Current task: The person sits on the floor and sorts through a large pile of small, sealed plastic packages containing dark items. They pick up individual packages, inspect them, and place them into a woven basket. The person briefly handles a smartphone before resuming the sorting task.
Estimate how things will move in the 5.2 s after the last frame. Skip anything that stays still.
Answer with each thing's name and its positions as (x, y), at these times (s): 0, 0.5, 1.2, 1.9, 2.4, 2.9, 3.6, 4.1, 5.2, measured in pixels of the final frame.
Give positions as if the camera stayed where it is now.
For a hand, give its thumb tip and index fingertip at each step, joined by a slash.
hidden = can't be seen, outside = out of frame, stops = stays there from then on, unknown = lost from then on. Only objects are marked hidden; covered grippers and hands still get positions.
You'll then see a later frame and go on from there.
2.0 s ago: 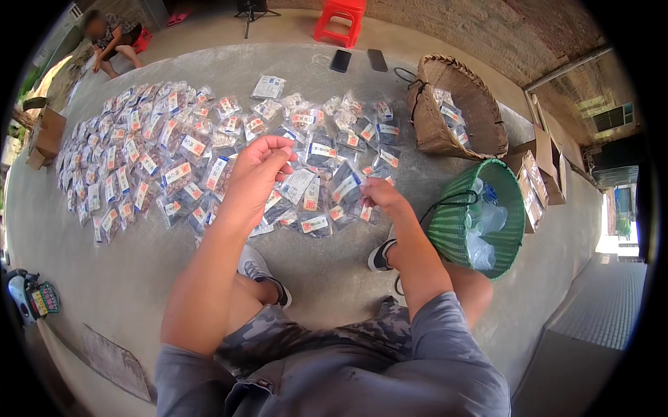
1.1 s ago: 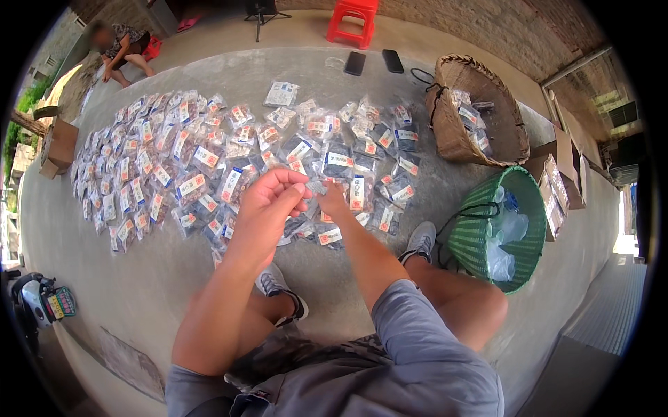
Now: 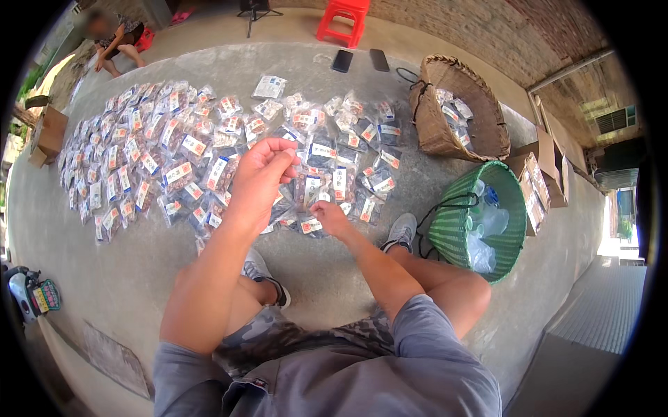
clear packet of dark items: (311, 225) (311, 226) (289, 164) (307, 163) (281, 186) (392, 131) hidden hidden hidden
clear packet of red date slices: (311, 190) (311, 190) (311, 190) (311, 190) (311, 190) (311, 190) (305, 194) (320, 188) (307, 173)
left hand: (291, 150)/(296, 146) (267, 158)/(273, 153) (297, 158)/(278, 136) (302, 164)/(295, 154) (280, 155)/(286, 158) (275, 150)/(272, 139) (255, 155)/(257, 145) (270, 150)/(273, 142) (290, 158)/(286, 154)
right hand: (314, 213)/(314, 211) (318, 235)/(323, 218) (314, 163)/(306, 158) (328, 167)/(328, 157) (313, 180)/(304, 170) (403, 140)/(402, 140) (303, 210)/(317, 203) (334, 196)/(335, 198) (319, 182)/(315, 171)

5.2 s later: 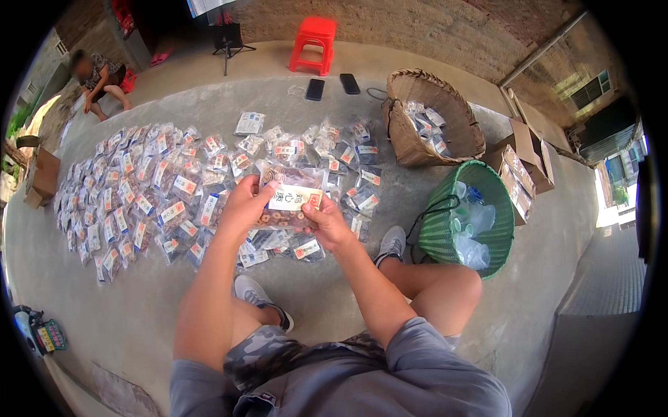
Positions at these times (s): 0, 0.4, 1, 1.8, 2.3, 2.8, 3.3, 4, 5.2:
clear packet of red date slices: (292, 198) (287, 195) (292, 204) (428, 84) hidden hidden hidden hidden hidden
dark packet with white printed back: (307, 249) (307, 249) (307, 249) (307, 249) (307, 249) (288, 235) (288, 200) (279, 189) (405, 133)
left hand: (275, 186)/(272, 184) (281, 191)/(272, 181) (281, 197)/(272, 196) (265, 175)/(248, 153) (241, 184)/(239, 166) (256, 182)/(254, 168) (289, 208)/(283, 191) (274, 187)/(276, 175) (247, 343)/(245, 342)
right hand: (304, 205)/(300, 196) (310, 207)/(301, 193) (304, 209)/(305, 190) (401, 130)/(396, 119) (314, 254)/(318, 256) (293, 241)/(294, 242) (297, 223)/(291, 208) (319, 201)/(320, 185) (412, 138)/(411, 132)

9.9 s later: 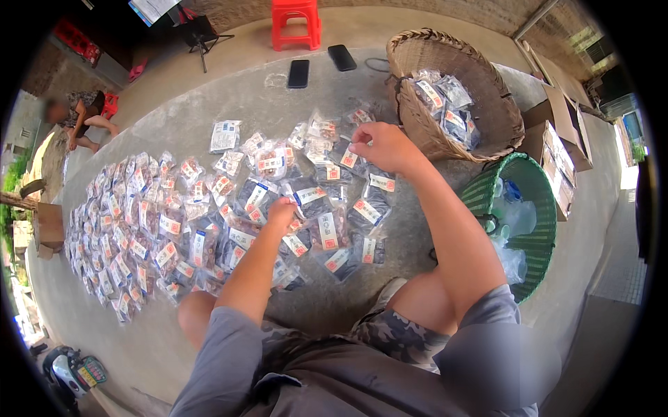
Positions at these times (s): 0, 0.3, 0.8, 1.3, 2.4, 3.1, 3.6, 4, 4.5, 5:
dark packet with white printed back: (310, 197) (306, 181) (299, 171) (295, 171) hidden hidden hidden hidden hidden hidden
clear packet of dark items: (235, 257) hidden hidden hidden (247, 242) (287, 177) (276, 177) (305, 138) (467, 108) hidden
clear packet of red date slices: (328, 230) (328, 230) (328, 230) (328, 230) (328, 230) (328, 230) (328, 230) (328, 230) (328, 230) (325, 243)
left hand: (297, 207)/(294, 204) (283, 183)/(289, 178) (268, 167)/(280, 165) (290, 183)/(278, 160) (238, 266)/(246, 257) (265, 162)/(262, 152) (273, 185)/(273, 169) (261, 170)/(266, 167) (323, 238)/(328, 205) (314, 248)/(311, 226)
right hand: (353, 150)/(356, 139) (353, 179)/(333, 149) (311, 148)/(302, 153) (304, 182)/(307, 156) (349, 129)/(343, 127) (299, 187)/(294, 165) (303, 178)/(302, 143) (330, 128)/(332, 123) (364, 115)/(361, 116) (363, 138)/(363, 138)

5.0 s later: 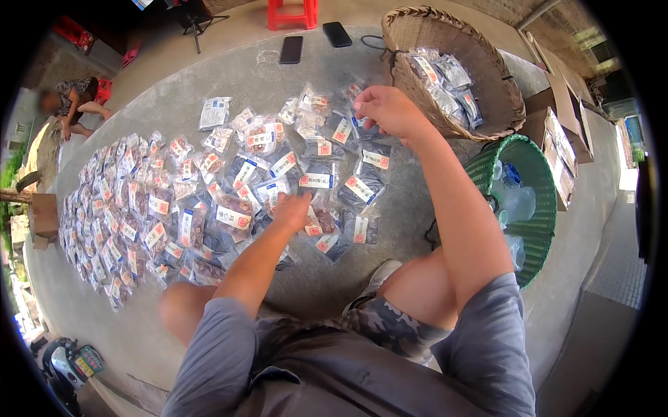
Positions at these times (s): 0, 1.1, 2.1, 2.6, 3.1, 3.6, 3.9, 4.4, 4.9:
clear packet of red date slices: (316, 220) (277, 173) (270, 153) (281, 177) (284, 121) hidden hidden hidden hidden
clear packet of red date slices: (233, 218) (233, 218) (233, 218) (233, 218) (233, 218) (233, 218) (233, 218) (225, 231) (250, 172)
left hand: (307, 226)/(304, 203) (262, 146)/(263, 147) (256, 146)/(260, 142) (269, 156)/(271, 153) (245, 144)/(246, 141) (257, 187)/(255, 171) (233, 211)/(238, 190) (222, 231)/(224, 216) (241, 157)/(242, 148)
right hand: (358, 108)/(358, 109) (306, 180)/(304, 157) (286, 160)/(293, 151) (298, 184)/(295, 166) (319, 112)/(323, 106) (351, 82)/(365, 65) (319, 102)/(321, 84) (344, 152)/(343, 137) (265, 179)/(258, 175)

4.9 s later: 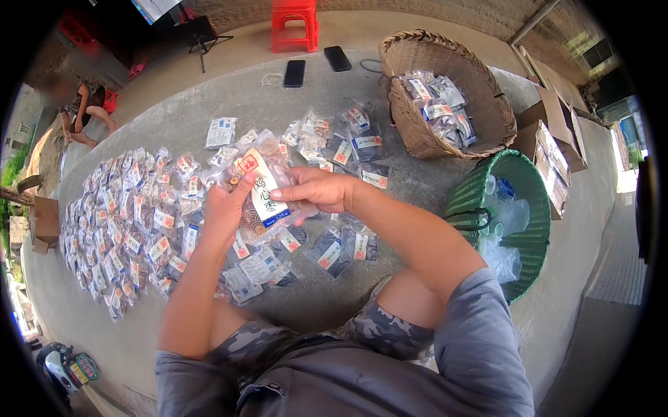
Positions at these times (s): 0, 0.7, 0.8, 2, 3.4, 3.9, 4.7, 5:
clear packet of red date slices: (263, 188) (270, 173) (269, 173) hidden hidden hidden hidden hidden
clear packet of pale brown pieces: (265, 226) (265, 226) (265, 226) (265, 226) (269, 202) (223, 168) (305, 285) (277, 232)
left hand: (252, 174)/(253, 166) (272, 177)/(273, 166) (270, 178)/(271, 168) (264, 234)/(256, 208) (261, 201)/(260, 192) (214, 168)/(212, 162) (285, 277)/(291, 272) (268, 227)/(269, 225)
right hand: (274, 195)/(267, 191) (291, 160)/(294, 146) (290, 162)/(292, 147) (326, 165)/(330, 158) (416, 130)/(423, 113) (372, 105)/(374, 100) (340, 116)/(348, 101) (340, 122)/(348, 112)

